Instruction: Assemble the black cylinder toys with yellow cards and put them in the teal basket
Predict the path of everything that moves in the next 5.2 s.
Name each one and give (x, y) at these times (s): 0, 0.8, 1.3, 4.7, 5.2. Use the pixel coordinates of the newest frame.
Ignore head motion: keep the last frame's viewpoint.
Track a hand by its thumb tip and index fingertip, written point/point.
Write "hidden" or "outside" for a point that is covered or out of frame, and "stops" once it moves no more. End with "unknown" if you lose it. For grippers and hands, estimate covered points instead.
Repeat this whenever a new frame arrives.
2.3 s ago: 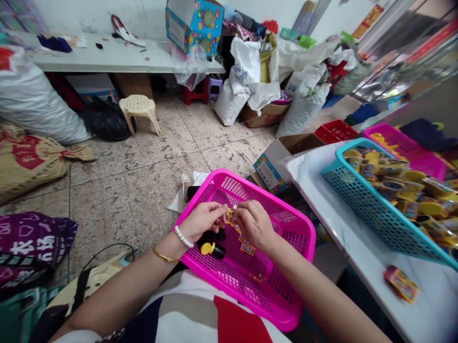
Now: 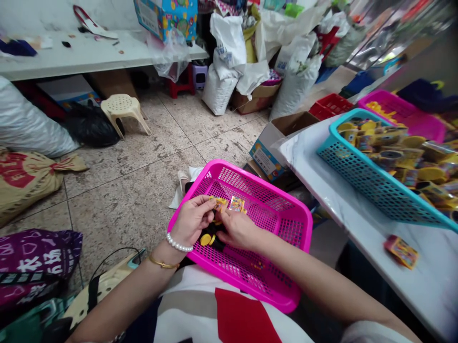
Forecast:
black cylinder toy with yellow cap: (218, 232) (234, 198) (235, 197) hidden (451, 169)
yellow printed card: (221, 204) (221, 198) (223, 196) hidden (431, 169)
left hand: (218, 200)/(214, 202) (218, 197)/(218, 197) (221, 197)/(221, 196) unknown
right hand: (222, 232)/(214, 214) (235, 203)/(236, 192) (234, 208)/(236, 193) unknown

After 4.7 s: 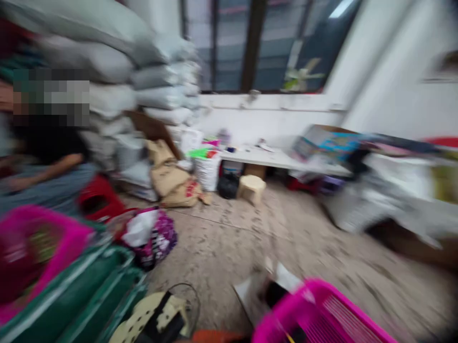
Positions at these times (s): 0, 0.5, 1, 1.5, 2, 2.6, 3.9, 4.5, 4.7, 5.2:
yellow printed card: hidden hidden hidden hidden (325, 342) outside outside outside outside outside

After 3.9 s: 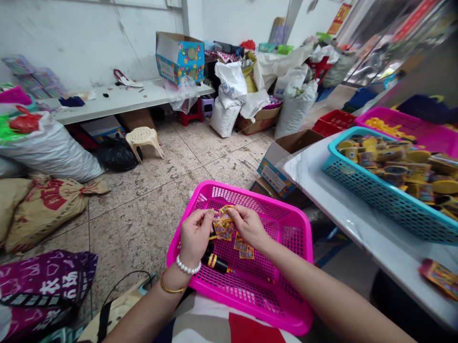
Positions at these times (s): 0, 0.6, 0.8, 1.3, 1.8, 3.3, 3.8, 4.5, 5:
yellow printed card: (224, 212) (221, 214) (220, 219) (220, 215) (218, 209) hidden hidden (234, 207) (233, 213)
right hand: (228, 208)/(234, 222) (223, 216)/(232, 229) (224, 215)/(229, 229) (214, 241)/(207, 234) (240, 209)/(239, 197) unknown

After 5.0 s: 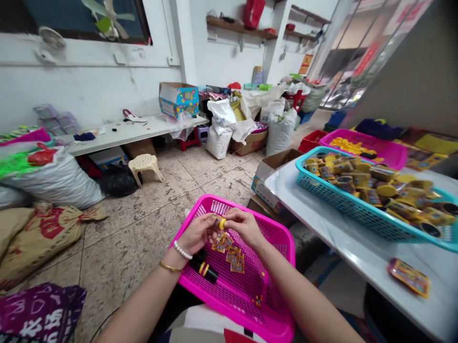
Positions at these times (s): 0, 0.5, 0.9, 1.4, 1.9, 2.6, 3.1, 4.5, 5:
black cylinder toy with yellow cap: (222, 224) (220, 227) (221, 228) (271, 189) (442, 169) hidden hidden hidden hidden
yellow printed card: (218, 224) (216, 227) (219, 228) (270, 190) (440, 169) hidden hidden hidden hidden
yellow printed card: hidden hidden hidden hidden hidden hidden (212, 231) (210, 220) (216, 219)
right hand: (224, 224)/(224, 219) (222, 226)/(223, 222) (223, 227)/(224, 224) (272, 192)/(273, 184) (438, 165)/(444, 159) (221, 244)/(222, 246) (212, 230)/(214, 221) (202, 289)/(209, 274) unknown

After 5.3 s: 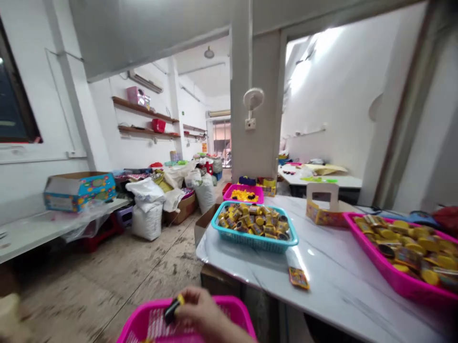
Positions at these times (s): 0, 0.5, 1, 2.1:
black cylinder toy with yellow cap: (173, 309) (166, 321) (163, 328) outside
yellow printed card: outside (153, 342) outside outside
right hand: (173, 313)/(175, 305) (169, 323)/(169, 320) (162, 334)/(169, 323) outside

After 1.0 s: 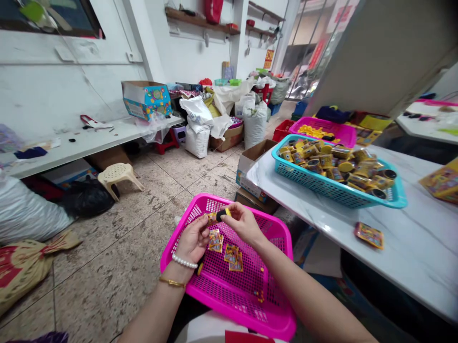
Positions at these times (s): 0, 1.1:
black cylinder toy with yellow cap: (223, 214) (211, 230)
yellow printed card: (211, 218) (208, 233)
left hand: (210, 217)/(209, 217) (213, 226)/(213, 223)
right hand: (221, 217)/(225, 213) (216, 234)/(212, 221)

